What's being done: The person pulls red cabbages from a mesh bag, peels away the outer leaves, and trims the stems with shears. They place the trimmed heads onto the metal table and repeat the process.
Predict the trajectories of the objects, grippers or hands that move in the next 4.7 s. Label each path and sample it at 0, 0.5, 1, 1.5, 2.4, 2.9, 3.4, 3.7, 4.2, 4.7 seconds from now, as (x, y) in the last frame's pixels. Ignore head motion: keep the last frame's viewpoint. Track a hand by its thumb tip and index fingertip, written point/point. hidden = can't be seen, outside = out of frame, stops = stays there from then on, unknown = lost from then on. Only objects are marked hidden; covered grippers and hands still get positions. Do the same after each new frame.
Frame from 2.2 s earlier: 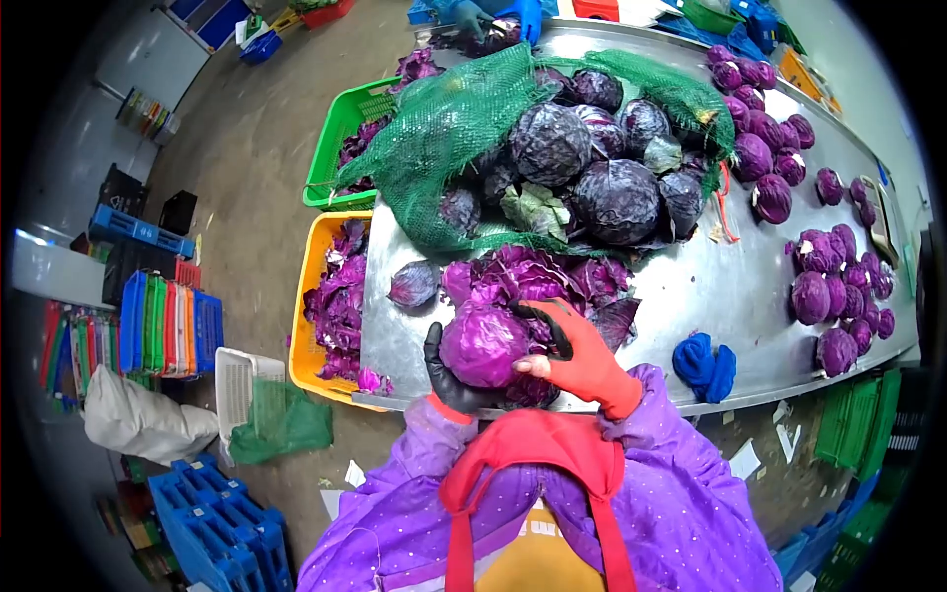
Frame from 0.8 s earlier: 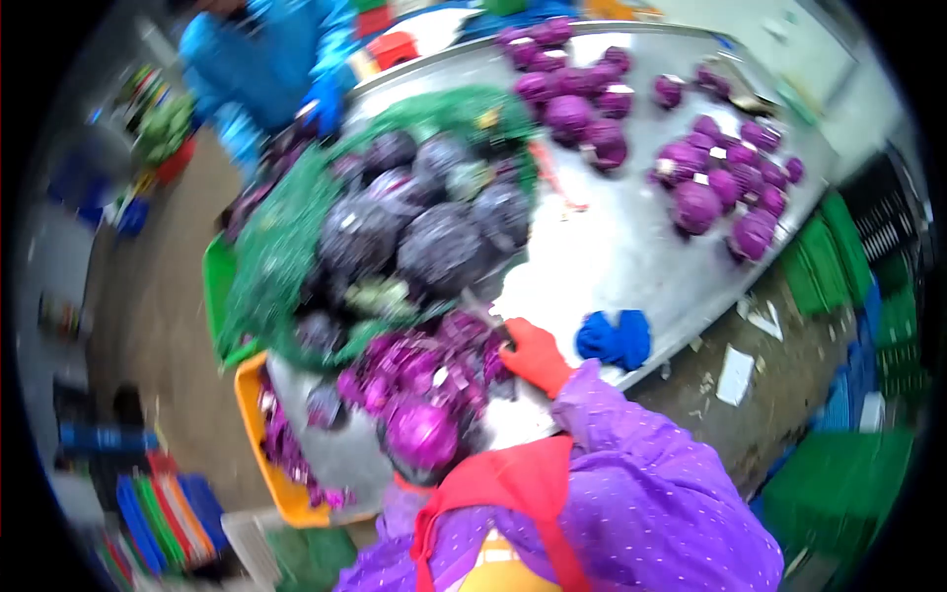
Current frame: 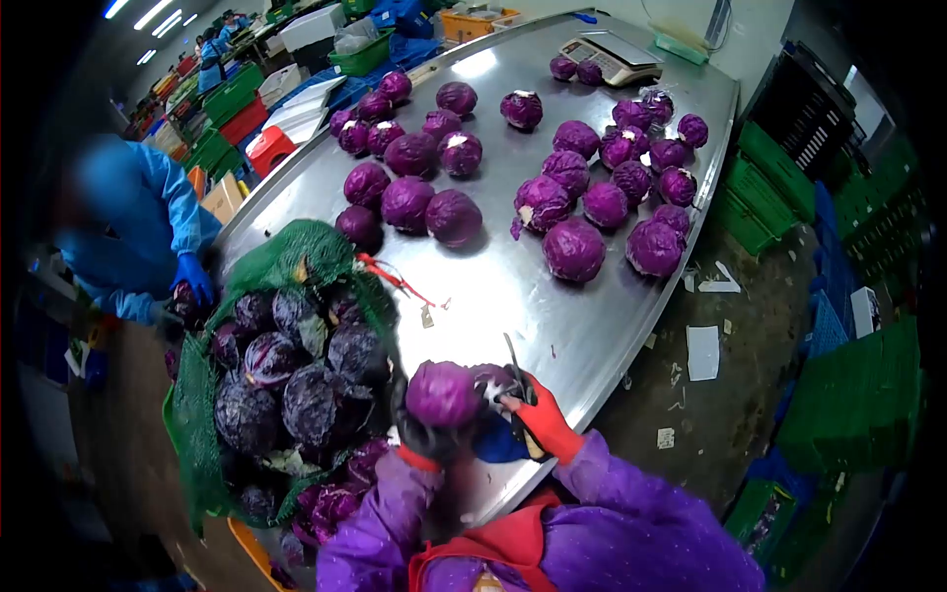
peeled red cabbage: (442, 395) (494, 205) (494, 179) stops
peeled red cabbage: (542, 203) (542, 203) (542, 203) (545, 215) (451, 369) (424, 417) (418, 444) (401, 468) (391, 474) (376, 499)
curved trimming knife: (519, 382) (583, 401) (591, 404) (594, 405) hidden hidden (448, 411) (454, 414) (460, 413) (467, 413)
left hand: (398, 385)/(438, 361) (461, 197)/(488, 198) (543, 213)/(519, 185) (545, 231)/(535, 202) (442, 377)/(432, 364) (421, 422)/(404, 407) (407, 443)/(400, 427) (400, 481)/(363, 456) (399, 486)/(353, 457) (426, 525)/(339, 481)
right hand: (505, 401)/(506, 376) (568, 404)/(559, 395) (578, 408)/(569, 397) (581, 409)/(574, 396) (483, 395)/(486, 332) (460, 435)/(445, 378) (465, 435)/(436, 399) (450, 456)/(430, 406) (436, 496)/(407, 428) (461, 459)/(433, 423)

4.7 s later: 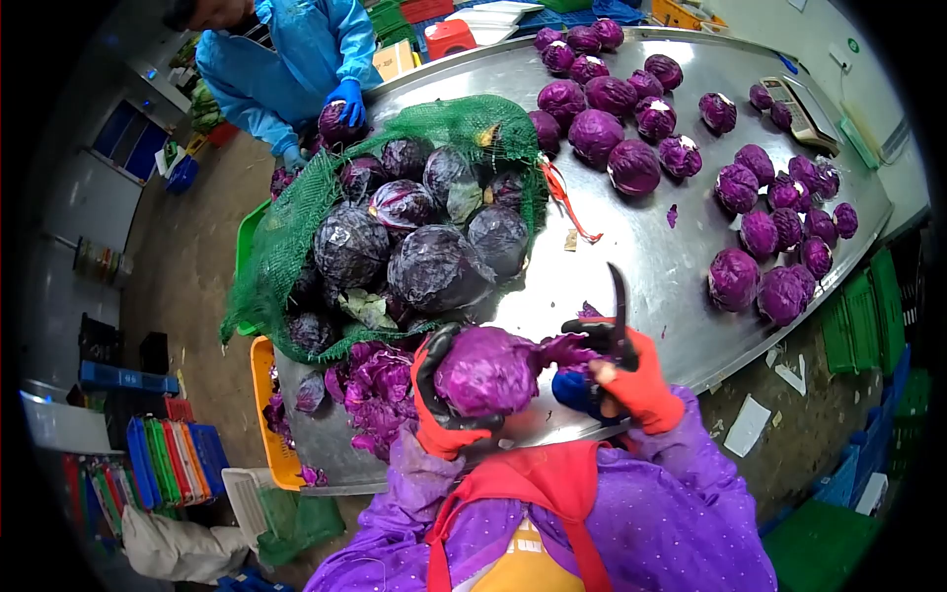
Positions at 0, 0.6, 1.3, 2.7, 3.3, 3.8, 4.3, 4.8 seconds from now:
peeled red cabbage: (485, 371) (466, 383) (472, 376) (576, 330) (629, 168) stops
curved trimming knife: (618, 329) (579, 330) (568, 311) (672, 340) (653, 407) (534, 404) (487, 426) (481, 422)
pile of loose cabbage leaves: (376, 391) (376, 391) (376, 391) (376, 391) (376, 391) (347, 396) (266, 394) (272, 402)
left hand: (505, 425)/(444, 339) (415, 378)/(456, 349) (472, 374)/(517, 362) (547, 294)/(597, 308) (642, 258)/(643, 257) (435, 414)/(421, 382) (304, 427)/(288, 406) (344, 250)/(327, 217)
right hand: (592, 370)/(576, 325) (563, 385)/(551, 327) (550, 315)/(539, 310) (660, 326)/(647, 321) (641, 409)/(625, 402) (523, 430)/(517, 422) (472, 445)/(471, 438) (467, 444)/(464, 439)

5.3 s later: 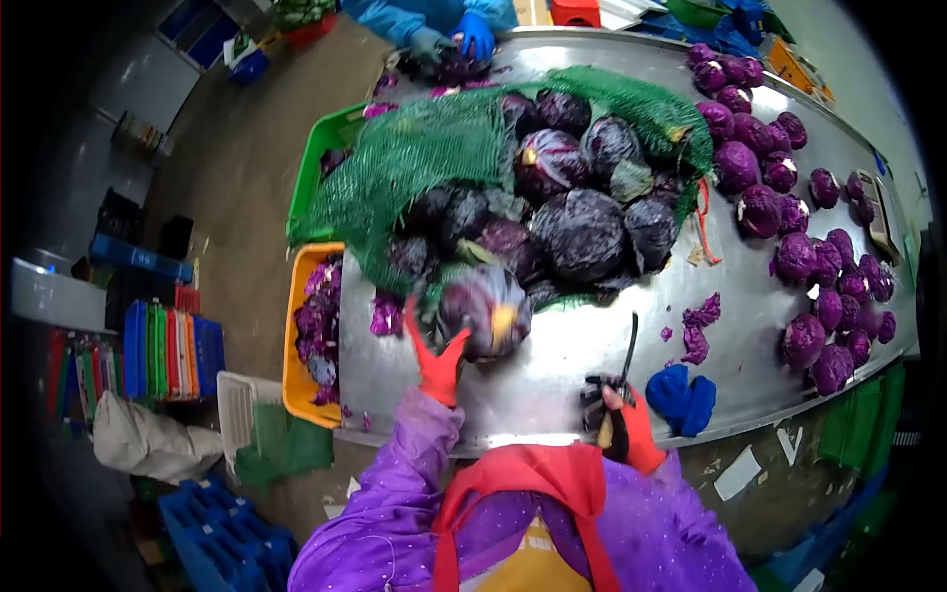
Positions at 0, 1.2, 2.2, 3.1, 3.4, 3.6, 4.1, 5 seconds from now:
red cabbage with outer leaves: (482, 312) (493, 395) (494, 391) (481, 388) (481, 386) (472, 381) (482, 381) (488, 372)
curved trimming knife: (621, 377) (542, 399) (534, 369) (486, 357) (517, 333) (510, 374) (494, 369) (520, 356)
left hand: (472, 331)/(431, 297) (492, 403)/(450, 373) (490, 381)/(457, 356) (481, 387)/(439, 364) (466, 388)/(436, 359) (452, 392)/(422, 367) (475, 398)/(436, 363) (499, 386)/(452, 346)
right hand: (606, 388)/(591, 382) (548, 422)/(549, 411) (535, 406)/(544, 387) (502, 375)/(505, 345) (523, 349)/(525, 340) (523, 378)/(525, 362) (495, 377)/(502, 333) (520, 363)/(519, 341)

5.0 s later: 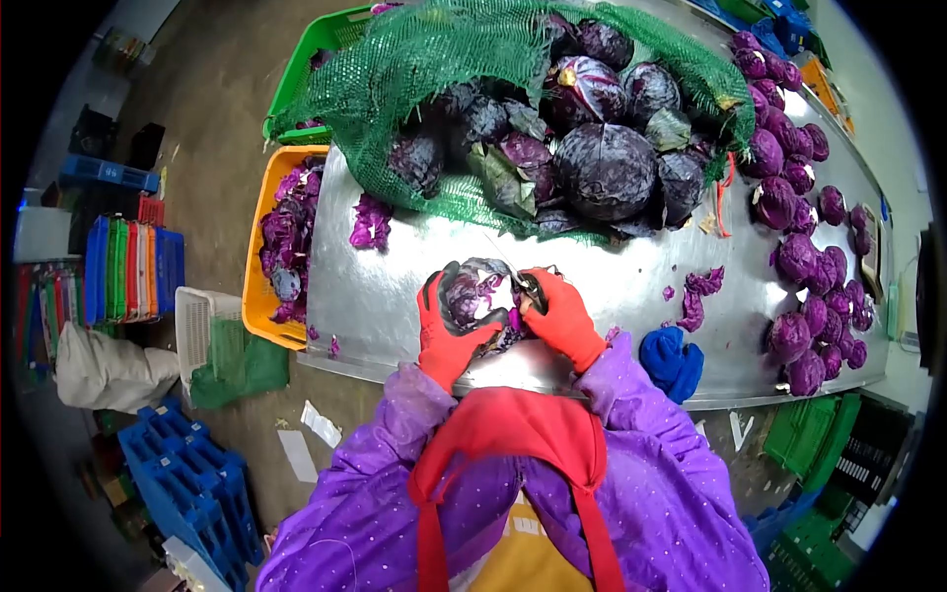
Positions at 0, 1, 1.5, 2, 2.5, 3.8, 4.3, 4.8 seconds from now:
red cabbage with outer leaves: (479, 302) (474, 298) (473, 293) (473, 291) (480, 304) (456, 300) (454, 292) (445, 292)
curved trimming knife: (525, 289) (486, 286) (486, 272) (485, 260) (503, 245) (474, 267) (470, 264) (516, 231)
left hand: (499, 320)/(450, 267) (489, 318)/(440, 267) (486, 303)/(440, 259) (485, 291)/(438, 256) (496, 325)/(445, 275) (480, 327)/(420, 277) (475, 322)/(425, 266) (448, 311)/(428, 253)
right hand: (524, 297)/(526, 272) (507, 309)/(506, 269) (506, 287)/(506, 257) (504, 278)/(504, 253) (508, 256)/(514, 247) (492, 295)/(484, 264) (497, 286)/(487, 259) (512, 263)/(514, 259)

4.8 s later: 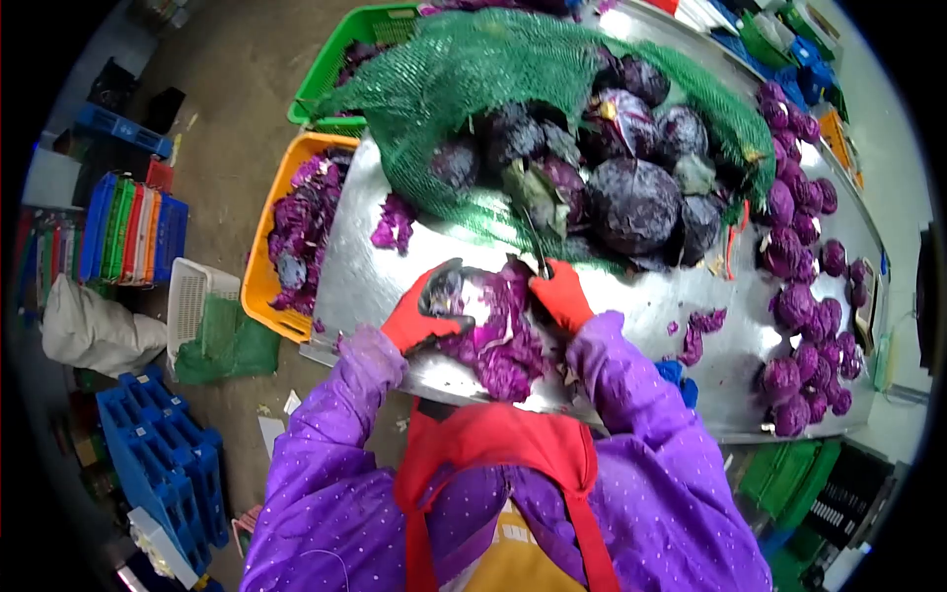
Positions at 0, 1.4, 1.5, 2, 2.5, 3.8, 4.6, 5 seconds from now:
red cabbage with outer leaves: (466, 303) (457, 297) (458, 298) (468, 299) (472, 293) (459, 314) (407, 337) (405, 329)
curved trimming knife: (539, 252) (525, 249) (533, 279) (499, 290) (520, 241) (465, 285) (456, 294) (485, 287)
left hand: (467, 322)/(453, 262) (473, 334)/(429, 266) (466, 331)/(418, 265) (489, 337)/(437, 268) (477, 330)/(443, 257) (487, 350)/(427, 287) (410, 356)/(371, 304) (356, 333)/(378, 310)
right hand: (531, 283)/(533, 279) (530, 266)/(528, 250) (536, 293)/(536, 272) (498, 310)/(504, 263) (515, 260)/(521, 246) (463, 330)/(463, 274) (458, 329)/(450, 315) (475, 324)/(469, 295)

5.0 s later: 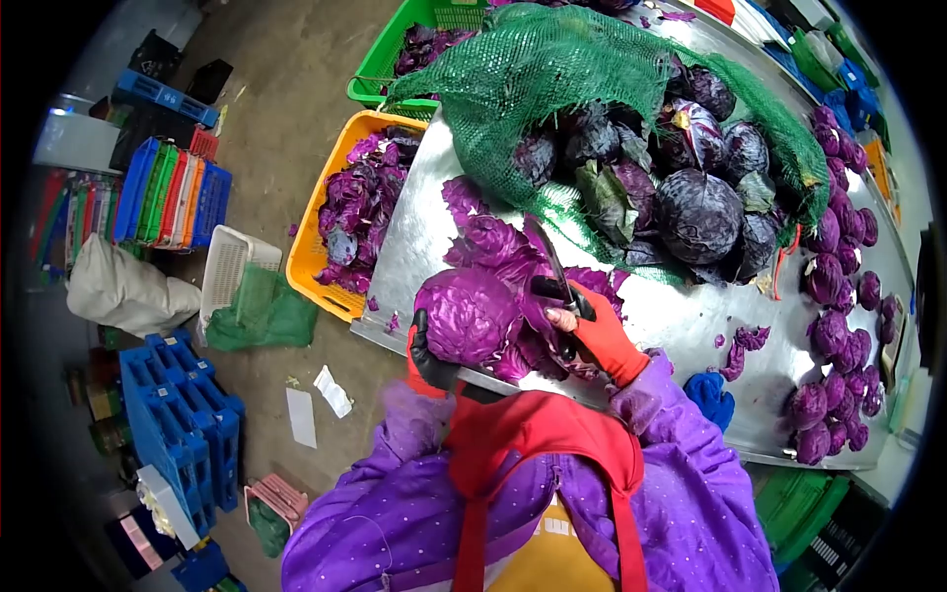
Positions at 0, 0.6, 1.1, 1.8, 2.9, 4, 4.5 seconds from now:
red cabbage with outer leaves: (466, 315) (469, 297) (435, 285) (463, 282) (550, 310) (532, 305) (523, 316)
curved trimming knife: (561, 281) (555, 274) (583, 274) (587, 301) (627, 297) (574, 278) (586, 275)
left hand: (416, 315)/(439, 294) (415, 309)/(437, 276) (449, 303)/(438, 261) (440, 290)/(480, 262) (520, 332)/(554, 307) (545, 356)/(504, 285) (527, 360)/(508, 287)
right hand: (549, 317)/(542, 288) (538, 320)/(538, 283) (565, 309)/(566, 286) (553, 347)/(555, 333) (603, 346)/(605, 295) (565, 296)/(567, 271) (571, 294)/(570, 270)

